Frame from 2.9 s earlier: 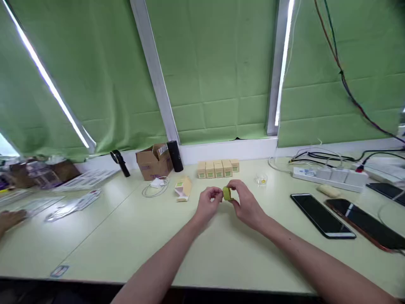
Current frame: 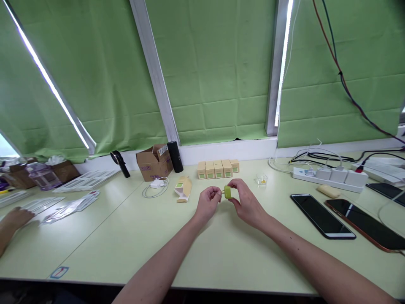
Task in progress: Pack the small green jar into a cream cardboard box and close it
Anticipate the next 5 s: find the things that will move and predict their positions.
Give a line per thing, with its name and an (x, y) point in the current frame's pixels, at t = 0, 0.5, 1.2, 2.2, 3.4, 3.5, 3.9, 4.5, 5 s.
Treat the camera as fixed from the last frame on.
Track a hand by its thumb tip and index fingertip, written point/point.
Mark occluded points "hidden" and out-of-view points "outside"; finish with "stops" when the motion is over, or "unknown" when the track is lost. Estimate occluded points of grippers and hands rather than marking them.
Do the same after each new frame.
left hand: (223, 192)/(220, 196) (223, 192)/(220, 196) (221, 189)/(220, 190) (223, 196)/(224, 184) (222, 197)/(223, 185) (222, 196)/(223, 184) stops

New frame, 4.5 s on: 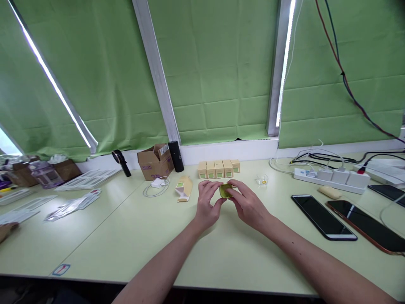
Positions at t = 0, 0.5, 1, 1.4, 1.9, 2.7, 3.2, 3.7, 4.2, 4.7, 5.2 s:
small green jar cap: (225, 191) (226, 189) (223, 188) (225, 192) (228, 188) (228, 192) (218, 183) stops
left hand: (223, 196)/(224, 184) (223, 195)/(221, 184) (221, 190)/(219, 191) (220, 188)/(221, 197) (223, 192)/(223, 194) (228, 200)/(229, 186) (217, 187)/(214, 179) stops
right hand: (233, 196)/(223, 190) (234, 196)/(228, 184) (232, 199)/(225, 185) (230, 199)/(225, 187) (229, 192)/(228, 184) (229, 192)/(230, 184) (239, 185)/(240, 186) (239, 190)/(236, 179) (234, 183)/(234, 180) (237, 180)/(234, 183) (237, 183)/(237, 179)

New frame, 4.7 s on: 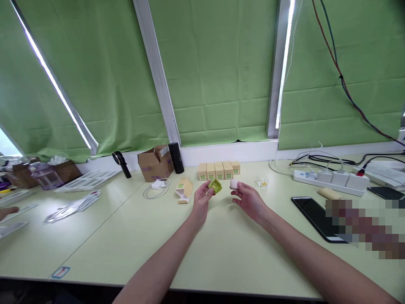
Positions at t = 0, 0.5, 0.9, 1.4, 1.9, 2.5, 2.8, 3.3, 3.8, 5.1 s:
small green jar cap: (216, 187) (217, 187) (218, 188) (218, 189) (221, 189) (221, 191) stops
small white rounded insert: (234, 184) (235, 183) (237, 184) (233, 187) (229, 188) stops
left hand: (213, 188)/(213, 182) (214, 189)/(214, 182) (215, 190)/(216, 183) (216, 189)/(217, 183) (219, 190)/(219, 185) (221, 192)/(220, 187) (222, 192)/(219, 187) (225, 194)/(222, 191) (226, 194)/(221, 192) (226, 198)/(225, 185)
right hand: (237, 182)/(234, 185) (237, 185)/(237, 181) (235, 187)/(236, 180) (230, 189)/(232, 181) (227, 190)/(229, 186) (225, 191)/(226, 190) (225, 191)/(225, 191) (226, 190)/(225, 186) (227, 188)/(224, 185) (227, 189)/(229, 189)

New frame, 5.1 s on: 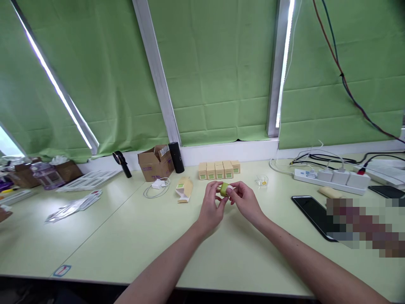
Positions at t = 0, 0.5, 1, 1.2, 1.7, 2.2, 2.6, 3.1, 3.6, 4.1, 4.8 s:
small white rounded insert: (229, 190) (223, 188) (225, 194) (223, 194) stops
left hand: (226, 197)/(225, 184) (221, 190)/(220, 179) (224, 193)/(226, 183) (224, 193)/(226, 184) (224, 193)/(224, 183) (225, 192)/(224, 183) (225, 192)/(224, 183) (224, 192)/(224, 182) (224, 191)/(225, 183) (224, 192)/(225, 182) (228, 192)/(225, 184)
right hand: (227, 188)/(228, 188) (227, 194)/(228, 189) (230, 196)/(222, 190) (231, 197)/(220, 190) (230, 197)/(221, 192) (230, 196)/(221, 193) (230, 196)/(221, 193) (229, 195)/(221, 191) (228, 196)/(221, 189) (229, 196)/(221, 188) (229, 197)/(222, 196)

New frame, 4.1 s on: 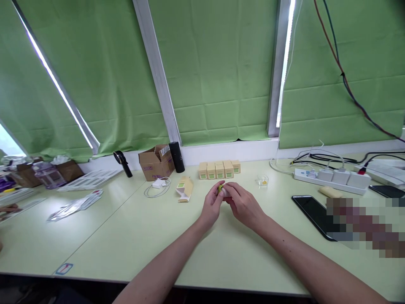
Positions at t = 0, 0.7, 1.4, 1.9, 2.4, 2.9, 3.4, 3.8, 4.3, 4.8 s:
small white rounded insert: (223, 193) (222, 194) (222, 193) (223, 193) (226, 186) (229, 186) (228, 187) (227, 188) (225, 189) (222, 187)
left hand: (225, 191)/(226, 182) (229, 191)/(226, 183) (229, 192)/(225, 182) (227, 190)/(224, 182) (215, 185)/(219, 180) (219, 196)/(221, 182) (223, 197)/(226, 186) (223, 194)/(222, 184) (222, 187)/(222, 187) (216, 184)/(219, 187)
right hand: (230, 195)/(221, 188) (229, 197)/(223, 195) (230, 196)/(222, 195) (229, 198)/(221, 191) (230, 194)/(231, 183) (229, 187)/(231, 184) (230, 186)/(228, 188) (232, 184)/(231, 194) (234, 184)/(229, 193) (255, 178)/(262, 173)

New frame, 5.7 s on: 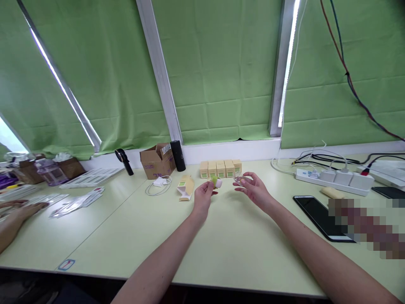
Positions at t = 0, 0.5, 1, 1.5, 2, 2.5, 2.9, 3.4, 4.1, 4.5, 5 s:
small green jar cap: (215, 181) (211, 180) (212, 180) (212, 180) (214, 181) (219, 183) (220, 184) (222, 185) (224, 186) (225, 186) (226, 183)
small white rounded insert: (219, 183) (216, 182) (216, 182) (217, 183) (218, 184) (222, 187) (224, 188) (225, 189) hidden hidden hidden
clear plastic jar body with yellow sticker: (240, 182) (235, 183) (233, 185) (229, 187) (226, 192) (226, 191) (227, 191) (227, 192) (227, 192) (226, 192) (226, 188)
left hand: (212, 181)/(216, 184) (210, 181)/(214, 183) (210, 181)/(214, 183) (211, 181)/(214, 183) (213, 181)/(215, 183) (217, 183)/(219, 185) (219, 185)/(219, 185) (221, 186)/(220, 185) (223, 188)/(222, 186) (221, 186)/(220, 183) (228, 195)/(222, 182)
right hand: (241, 179)/(243, 176) (241, 179)/(235, 179) (242, 179)/(235, 176) (238, 184)/(232, 182) (229, 193)/(227, 185) (229, 193)/(228, 186) (229, 193)/(227, 186) (229, 193)/(228, 186) (228, 193)/(228, 187) (228, 194)/(229, 181) (230, 190)/(231, 179)

